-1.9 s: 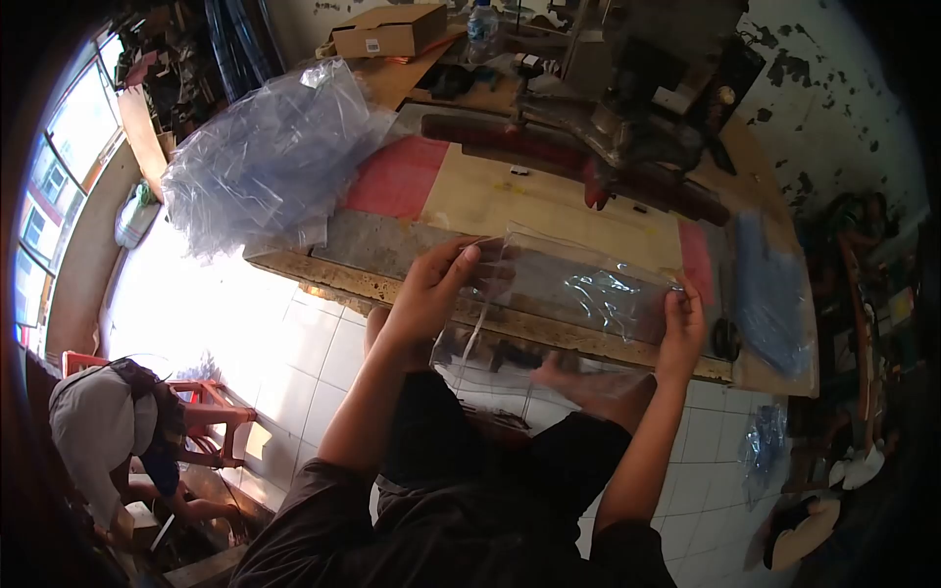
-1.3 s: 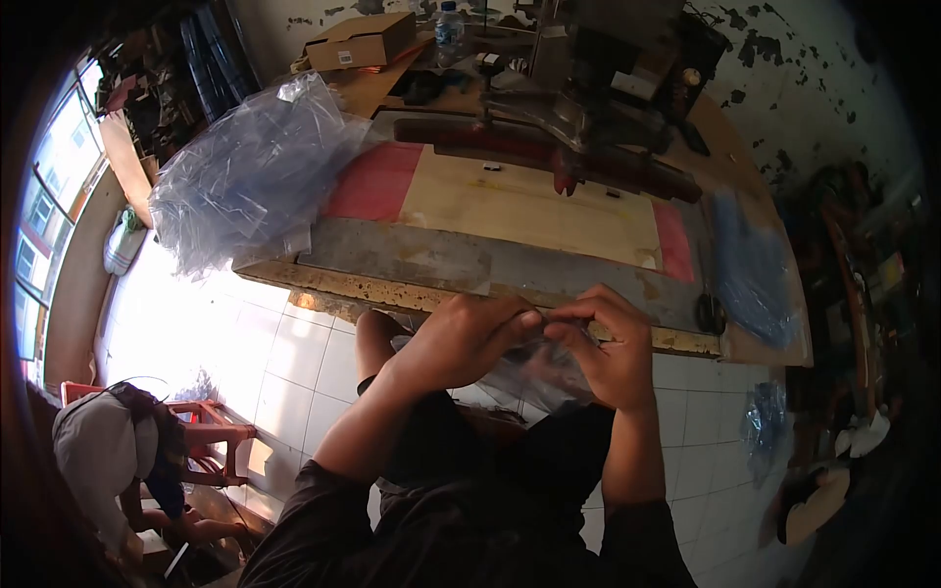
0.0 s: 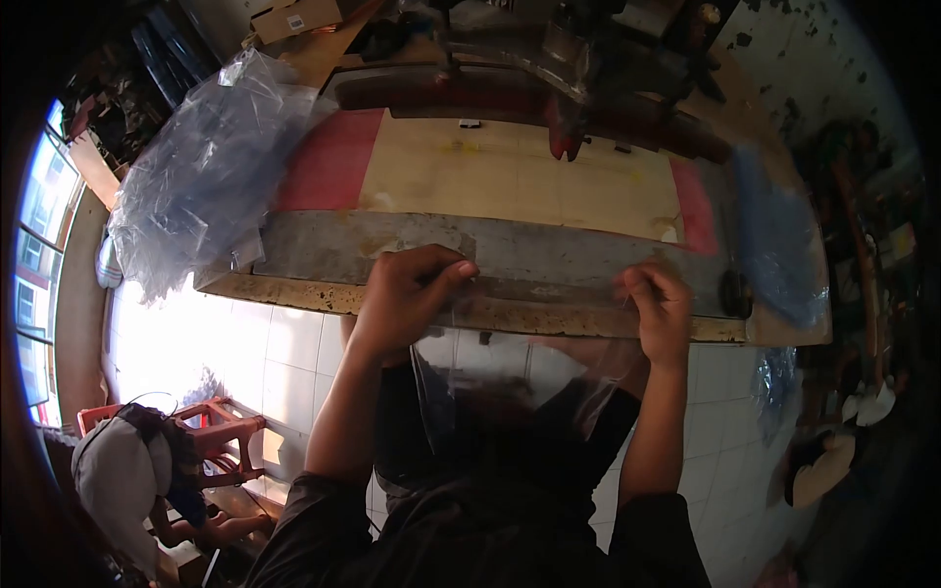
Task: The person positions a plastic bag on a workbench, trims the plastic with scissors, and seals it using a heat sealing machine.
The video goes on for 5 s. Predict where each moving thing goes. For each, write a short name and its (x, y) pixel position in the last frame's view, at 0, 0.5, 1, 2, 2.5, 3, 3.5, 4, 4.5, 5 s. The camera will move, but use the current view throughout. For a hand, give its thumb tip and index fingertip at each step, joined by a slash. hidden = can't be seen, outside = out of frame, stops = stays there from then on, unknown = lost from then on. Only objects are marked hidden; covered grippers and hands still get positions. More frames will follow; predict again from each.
clear plastic bag: (526, 360) (529, 351) (509, 376) (526, 350) (523, 394) (557, 334) (534, 328) (530, 321) stops
left hand: (467, 269)/(465, 268) (459, 255)/(463, 267) (464, 269)/(468, 274) (482, 298)/(483, 281) (538, 359)/(539, 336) (443, 308)/(441, 286) (433, 238)/(425, 211) (426, 235)/(424, 215) (425, 237)/(425, 207) (425, 240)/(427, 201)
right hand: (624, 270)/(617, 279) (632, 266)/(623, 280) (545, 292)/(552, 281) (621, 307)/(628, 304) (556, 376)/(566, 329) (697, 275)/(683, 270) (665, 243)/(654, 242) (667, 241)/(656, 241) (668, 242)/(658, 242) (672, 249)/(664, 244)

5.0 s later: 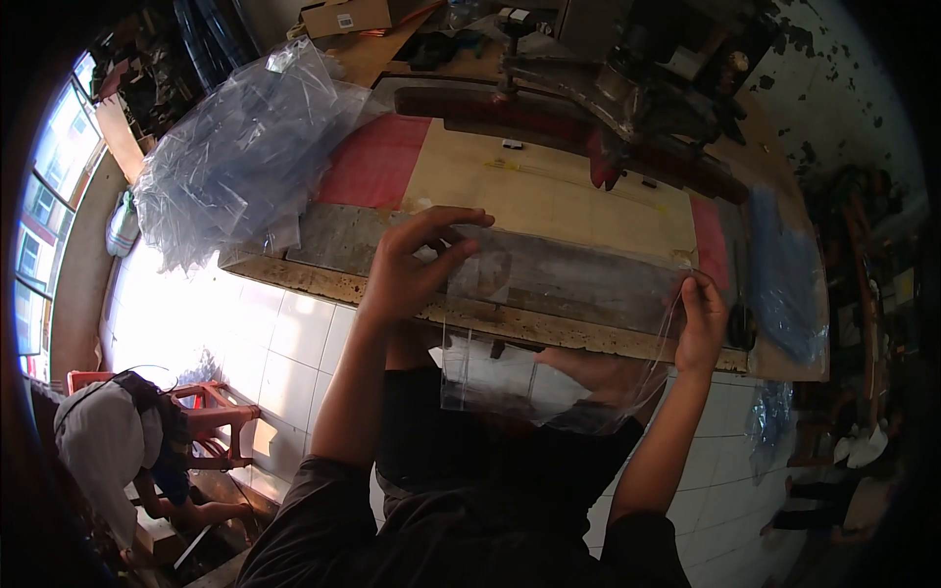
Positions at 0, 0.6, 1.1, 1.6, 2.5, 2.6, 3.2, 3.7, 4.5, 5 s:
clear plastic bag: (559, 331) (558, 331) (560, 330) (569, 331) (567, 329) (567, 329) (568, 330) (568, 333) (567, 324) (579, 318)
left hand: (471, 247)/(478, 212) (472, 257)/(464, 248) (473, 259)/(459, 258) (474, 255)/(458, 248) (475, 258)/(473, 236) (474, 258)/(472, 237) (478, 257)/(476, 237) (476, 258)/(476, 226) (459, 240)/(475, 230) (421, 217)/(446, 202)
right hand: (689, 278)/(681, 274) (690, 279)/(681, 274) (689, 281)/(681, 274) (689, 278)/(678, 275) (688, 278)/(677, 275) (688, 278)/(676, 275) (688, 279)/(676, 276) (688, 280)/(678, 277) (694, 303)/(691, 289) (741, 310)/(738, 287)

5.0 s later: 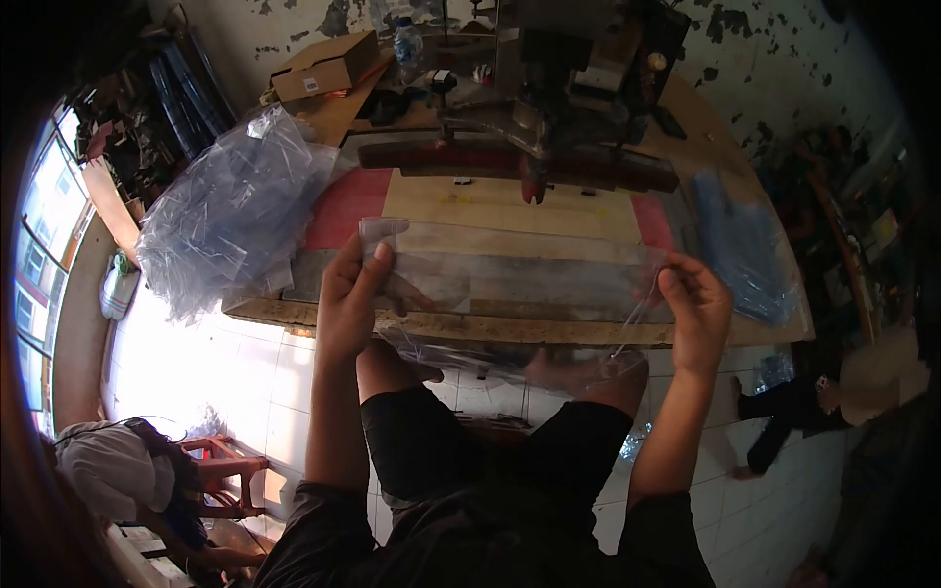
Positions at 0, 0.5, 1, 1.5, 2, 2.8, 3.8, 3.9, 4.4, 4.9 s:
clear plastic bag: (512, 301) (513, 305) (561, 266) (502, 301) (501, 434) (516, 323) (512, 326) stops
left hand: (381, 242)/(401, 230) (374, 247)/(390, 231) (440, 356)/(445, 292) (402, 325)/(368, 247) (386, 402)/(388, 330) (430, 260)/(433, 253) (432, 269)/(427, 246) (428, 267)/(425, 247) (426, 263)/(424, 249) (429, 273)/(414, 238)
right hand: (661, 273)/(658, 255) (660, 285)/(654, 257) (726, 278)/(728, 267) (535, 488)/(562, 428) (718, 440)/(722, 393) (616, 274)/(616, 264) stops

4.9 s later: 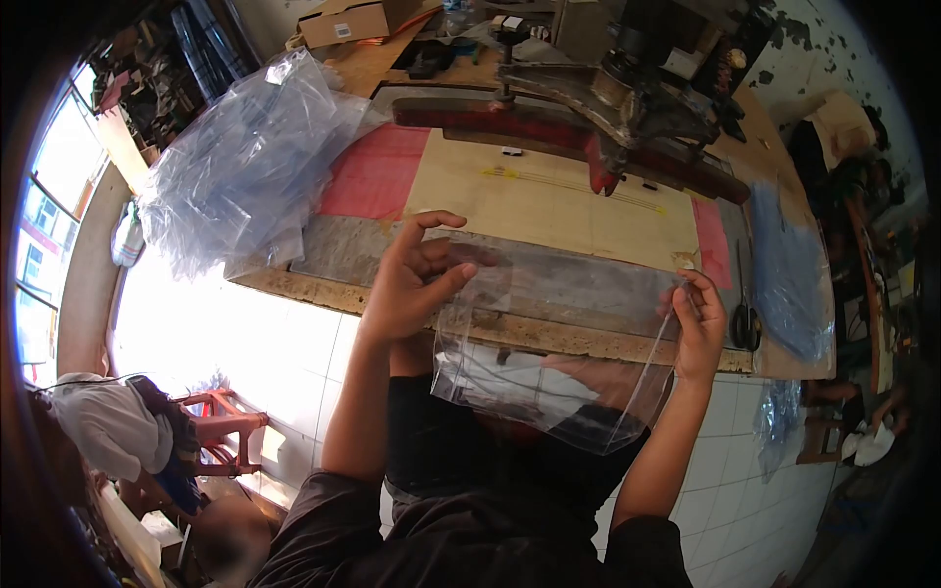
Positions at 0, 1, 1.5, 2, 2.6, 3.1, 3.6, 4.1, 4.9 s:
clear plastic bag: (551, 341) (534, 424) (532, 437) (533, 429) (544, 414) (528, 360) (530, 350) (503, 320) (488, 329)
left hand: (469, 264)/(455, 219) (541, 371)/(539, 326) (547, 387)/(546, 354) (545, 391)/(540, 349) (554, 416)/(512, 388) (524, 316)/(520, 265) (520, 256)/(516, 219) (512, 233)/(531, 209) (565, 333)/(559, 265)
right hand: (677, 290)/(678, 273) (561, 377)/(571, 358) (564, 395)/(565, 385) (581, 378)/(574, 377) (602, 329)/(585, 337) (601, 428)/(604, 359) (646, 404)/(660, 378) (609, 398)/(611, 391) (582, 412)/(585, 382)

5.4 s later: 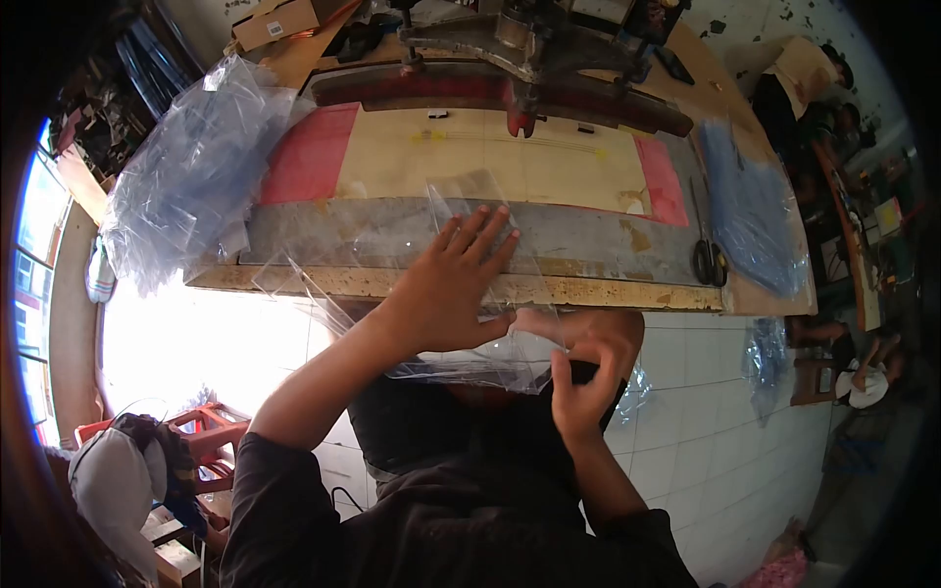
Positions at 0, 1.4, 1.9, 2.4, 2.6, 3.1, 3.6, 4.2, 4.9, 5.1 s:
clear plastic bag: (423, 291) (426, 297) (427, 287) (424, 297) (428, 301) (434, 326) (441, 330) (443, 334) (446, 335) (441, 344)
left hand: (507, 313)/(512, 230) (524, 317)/(512, 236) (523, 303)/(510, 221) (513, 337)/(523, 251) (514, 351)/(528, 265) (520, 328)/(524, 265) (535, 319)/(545, 270) (534, 319)/(568, 272) (530, 330)/(570, 280) (530, 343)/(555, 283)
right hand: (561, 347)/(581, 342) (559, 319)/(547, 315) (559, 326)/(543, 327) (545, 330)/(536, 330) (544, 322)/(543, 314) (550, 333)/(541, 332) (561, 320)/(546, 319) (561, 327)/(569, 299) stops

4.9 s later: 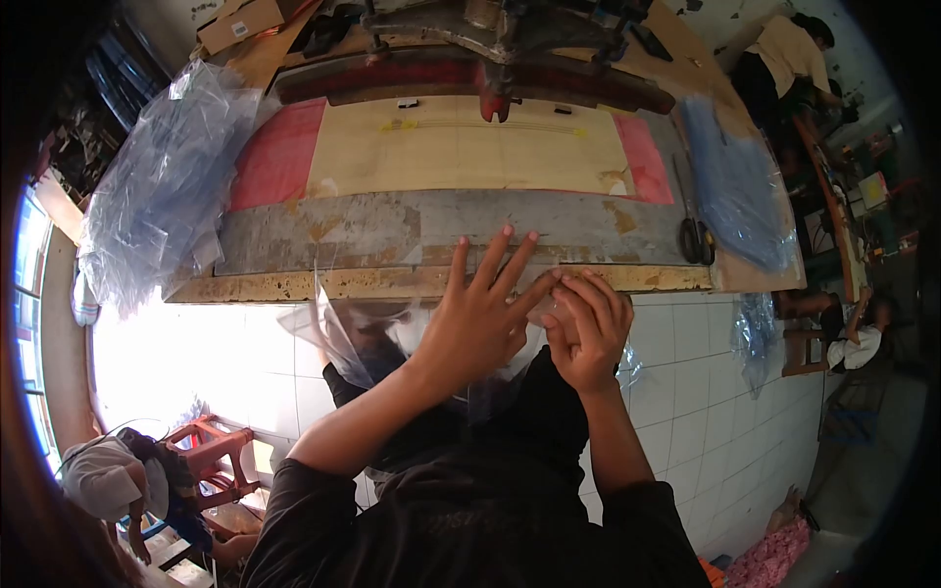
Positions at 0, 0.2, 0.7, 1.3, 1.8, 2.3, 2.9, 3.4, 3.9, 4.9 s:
clear plastic bag: (429, 332) (425, 343) (431, 339) (428, 341) (425, 315) (420, 310) (423, 308) stops
black-handled scissors: (691, 218) (691, 218) (691, 218) (691, 218) (691, 218) (691, 218) (691, 218) (691, 218) (691, 218) (690, 242)
left hand: (516, 321)/(555, 268) (516, 335)/(539, 271) (517, 334)/(536, 271) (512, 294)/(534, 253) (512, 300)/(516, 252) (514, 293)/(536, 247) stops
right hand: (545, 314)/(552, 286) (545, 311)/(554, 283) (566, 291)/(566, 274) (557, 297)/(567, 273) (549, 288)/(551, 248) (549, 288)/(545, 257) (547, 304)/(547, 273) (554, 296)/(548, 279) (559, 299)/(554, 288) (693, 258)/(702, 257)

